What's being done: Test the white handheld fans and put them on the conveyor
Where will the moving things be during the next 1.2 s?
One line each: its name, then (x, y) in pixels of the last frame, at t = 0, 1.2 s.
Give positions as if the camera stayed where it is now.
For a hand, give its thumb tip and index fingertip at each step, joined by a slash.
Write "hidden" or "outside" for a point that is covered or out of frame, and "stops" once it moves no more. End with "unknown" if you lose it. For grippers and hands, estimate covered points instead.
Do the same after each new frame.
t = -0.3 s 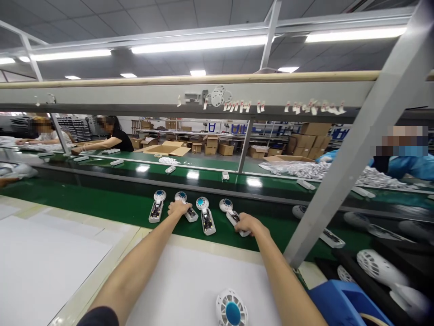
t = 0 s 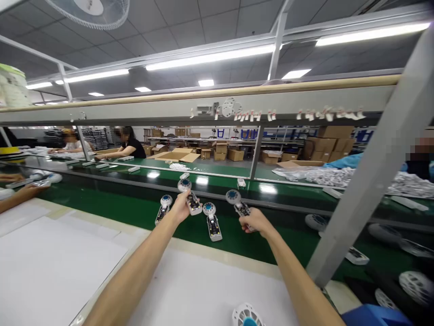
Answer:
white handheld fan: (190, 197) (166, 201)
white handheld fan: (239, 208) (235, 185)
left hand: (193, 188)/(195, 191) (188, 195)/(182, 196)
right hand: (237, 214)/(239, 216) (241, 194)/(248, 191)

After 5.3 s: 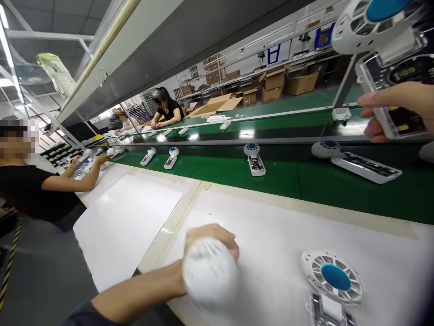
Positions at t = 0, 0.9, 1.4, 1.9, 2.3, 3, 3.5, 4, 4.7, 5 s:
white handheld fan: (210, 270) (199, 195) (207, 205) (191, 185) (186, 164) (188, 149) (186, 150) (187, 150) (184, 149) (181, 149)
white handheld fan: hidden hidden hidden (286, 165) (222, 230) (201, 227) stops
left hand: (235, 248)/(234, 252) (212, 181)/(206, 183) (215, 187)/(216, 192) (203, 164)/(200, 170) (198, 141)/(194, 150) (190, 131)/(187, 136) (193, 140)/(190, 143) (194, 141)/(192, 143) (195, 139)/(194, 144) (191, 138)/(190, 143)

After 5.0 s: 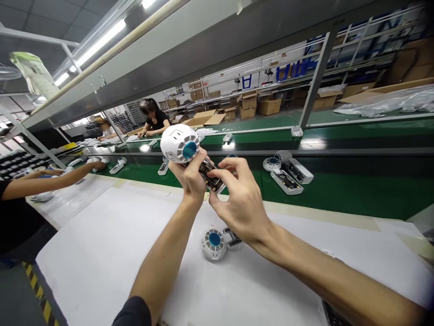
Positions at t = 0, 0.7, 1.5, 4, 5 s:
white handheld fan: (193, 160) (192, 162) (193, 159) hidden (173, 220)
white handheld fan: hidden hidden hidden (154, 160) (173, 200)
white handheld fan: (282, 175) (282, 175) hidden (193, 171) (293, 206)
white handheld fan: (296, 168) (296, 168) (296, 168) (200, 159) (306, 196)
left hand: (205, 150)/(203, 154) (206, 150)/(204, 155) (205, 150)/(202, 148) (161, 156)/(157, 157) (175, 217)/(175, 209)
right hand: (218, 188)/(209, 175) (219, 188)/(210, 182) (210, 184)/(207, 181) (193, 174)/(203, 171) (287, 204)/(303, 205)

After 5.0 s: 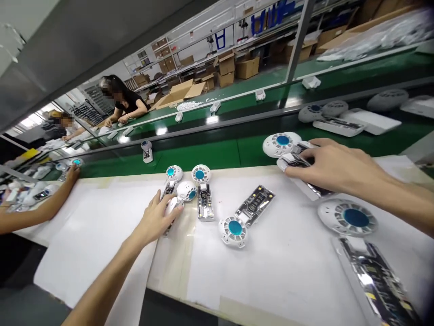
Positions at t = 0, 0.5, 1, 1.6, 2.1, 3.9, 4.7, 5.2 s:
white handheld fan: (147, 151) hidden hidden hidden hidden hidden (200, 112) (151, 93)
white handheld fan: (296, 165) (317, 160) (307, 168) stops
white handheld fan: (305, 152) (334, 154) (304, 162) (332, 10) (311, 41) (323, 66) (302, 115) (282, 128)
white handheld fan: (329, 120) (329, 120) (329, 120) (329, 120) (329, 120) (329, 120) (329, 120) (199, 145)
white handheld fan: (359, 116) (359, 116) (359, 116) (359, 116) (359, 116) (359, 116) (359, 116) (212, 132)
right hand: (287, 164)/(300, 162) (313, 164)/(336, 166) (300, 173)/(297, 170) (315, 60)/(306, 32) (295, 86)/(297, 38) (298, 82)/(290, 76) (280, 101)/(283, 104) (215, 148)/(213, 140)

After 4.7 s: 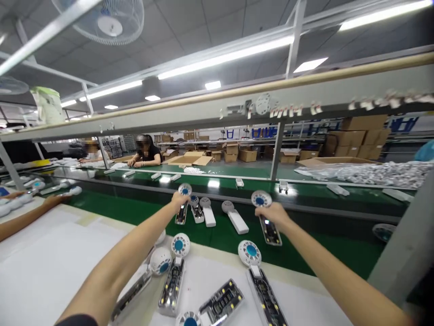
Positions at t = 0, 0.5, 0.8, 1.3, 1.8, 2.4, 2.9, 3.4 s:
white handheld fan: (182, 205) (160, 193) stops
white handheld fan: (267, 217) (252, 222) (252, 222) (252, 222) (252, 222) hidden hidden hidden
white handheld fan: (197, 209) (189, 208) (189, 199) (189, 172) (206, 184) (210, 182) (217, 196) (210, 198)
white handheld fan: (207, 212) (199, 208) (195, 205) (219, 173) (242, 182) (237, 187) (247, 182) (278, 178)
left hand: (196, 183)/(194, 184) (195, 200)/(191, 199) unknown
right hand: (254, 199)/(257, 201) (201, 217)/(202, 208) (190, 207)/(194, 204) (222, 185)/(221, 174) (249, 202)/(247, 178) (245, 204)/(244, 180) (254, 201)/(250, 179) (272, 199)/(266, 175)

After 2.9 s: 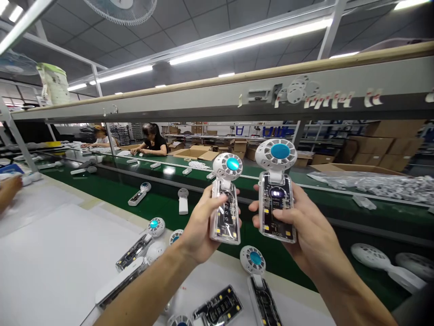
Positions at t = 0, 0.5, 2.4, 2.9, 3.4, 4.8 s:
white handheld fan: (226, 197) (220, 201) hidden (106, 254) stops
white handheld fan: (183, 200) (183, 200) (150, 192) (149, 169) (210, 178) (229, 193)
white handheld fan: hidden hidden (242, 214) (237, 209) (283, 200) (278, 204)
left hand: (229, 193)/(231, 186) (209, 186)/(250, 190) (160, 195)/(156, 192) (152, 168)/(155, 172) (218, 200)/(208, 170) (242, 216)/(226, 182)
right hand: (271, 209)/(266, 180) (296, 209)/(289, 179) (225, 210)/(230, 208) (232, 205)/(231, 210) (271, 213)/(273, 181) (269, 222)/(265, 185)

